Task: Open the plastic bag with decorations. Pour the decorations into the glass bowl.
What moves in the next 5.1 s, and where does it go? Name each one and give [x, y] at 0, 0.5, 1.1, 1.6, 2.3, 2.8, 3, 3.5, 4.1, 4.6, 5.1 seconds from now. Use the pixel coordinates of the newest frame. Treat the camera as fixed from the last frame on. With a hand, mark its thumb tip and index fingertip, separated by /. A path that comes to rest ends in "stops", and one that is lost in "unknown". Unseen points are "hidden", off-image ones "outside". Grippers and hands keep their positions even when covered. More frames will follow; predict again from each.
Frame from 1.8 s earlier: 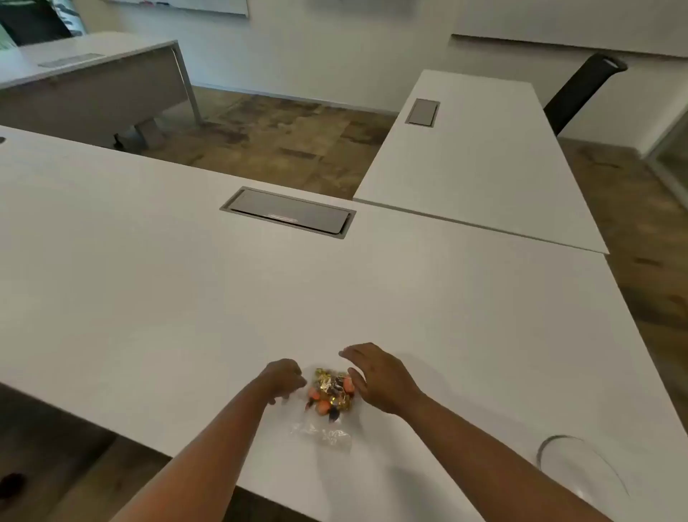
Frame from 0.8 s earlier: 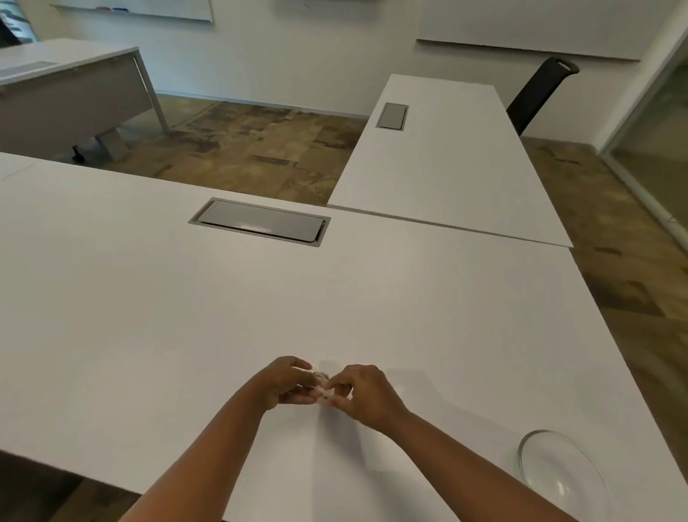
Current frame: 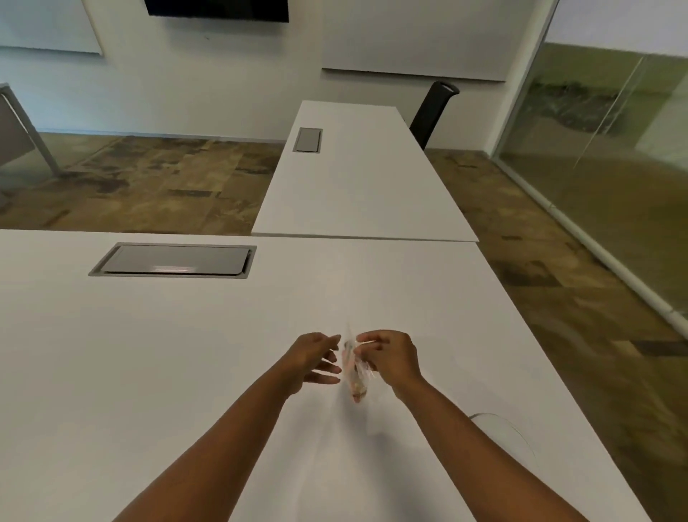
clear plastic bag: [354, 368] [376, 373] [376, 364] [375, 363] [366, 362] [357, 359] [357, 357] [375, 352] [428, 359] [435, 387] [434, 388]
glass bowl: [499, 437] [499, 437] [499, 437] [498, 445] [496, 456] [438, 422] [423, 414] [418, 412] [422, 416] stops
orange and gold decorations: [356, 382] [379, 385] [382, 377] [374, 370] [366, 373] [356, 370] [356, 368] [374, 358] [445, 367] [440, 390] [438, 393]
left hand: [341, 334]/[340, 350] [370, 335]/[379, 356] [368, 337]/[381, 354] [355, 342]/[363, 356] [354, 346]/[358, 357] [345, 340]/[350, 349] [345, 338]/[352, 348] [363, 325]/[375, 335] [401, 336]/[407, 331] [411, 380]/[410, 377] [407, 381]/[406, 375]
right hand: [360, 354]/[356, 345] [364, 354]/[372, 345] [376, 346]/[372, 347] [397, 344]/[399, 341] [495, 437]/[493, 422] [466, 417]/[462, 414] [452, 406]/[447, 407] [437, 384]/[444, 384] [435, 371]/[432, 355] [440, 399]/[443, 366] [438, 398]/[441, 367]

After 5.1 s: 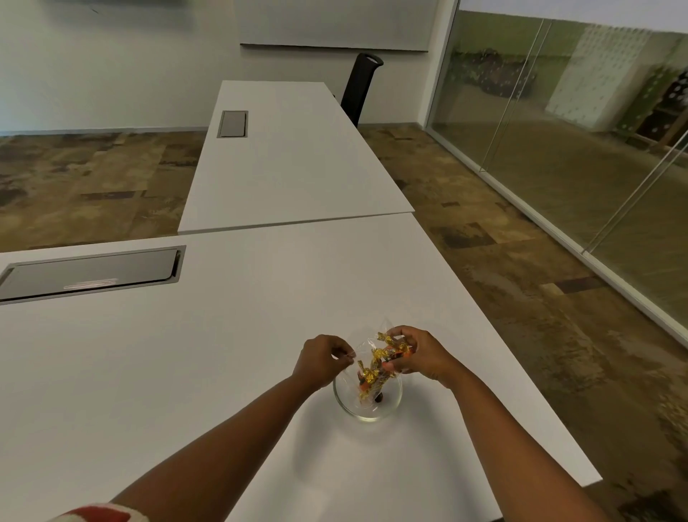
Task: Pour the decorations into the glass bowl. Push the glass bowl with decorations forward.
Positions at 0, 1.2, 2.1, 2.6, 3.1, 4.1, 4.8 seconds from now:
clear plastic bag: [378, 360] [370, 361] [325, 327] [298, 384] [305, 409] [307, 425] [307, 425]
glass bowl: [368, 390] [368, 390] [368, 390] [367, 385] [366, 386] [316, 312] [307, 273]
orange and gold decorations: [381, 364] [364, 395] [362, 392] [363, 392] [362, 392] [316, 317] [306, 279]
left hand: [352, 358]/[351, 353] [347, 365]/[347, 362] [321, 344]/[323, 344] [294, 402]/[295, 401] [299, 432]/[288, 433] [287, 308]/[305, 315] [289, 276]/[292, 283]
right hand: [383, 369]/[382, 338] [387, 351]/[381, 340] [386, 330]/[387, 323] [389, 379]/[386, 378] [393, 385]/[384, 376] [343, 300]/[336, 308] [335, 281]/[328, 276]

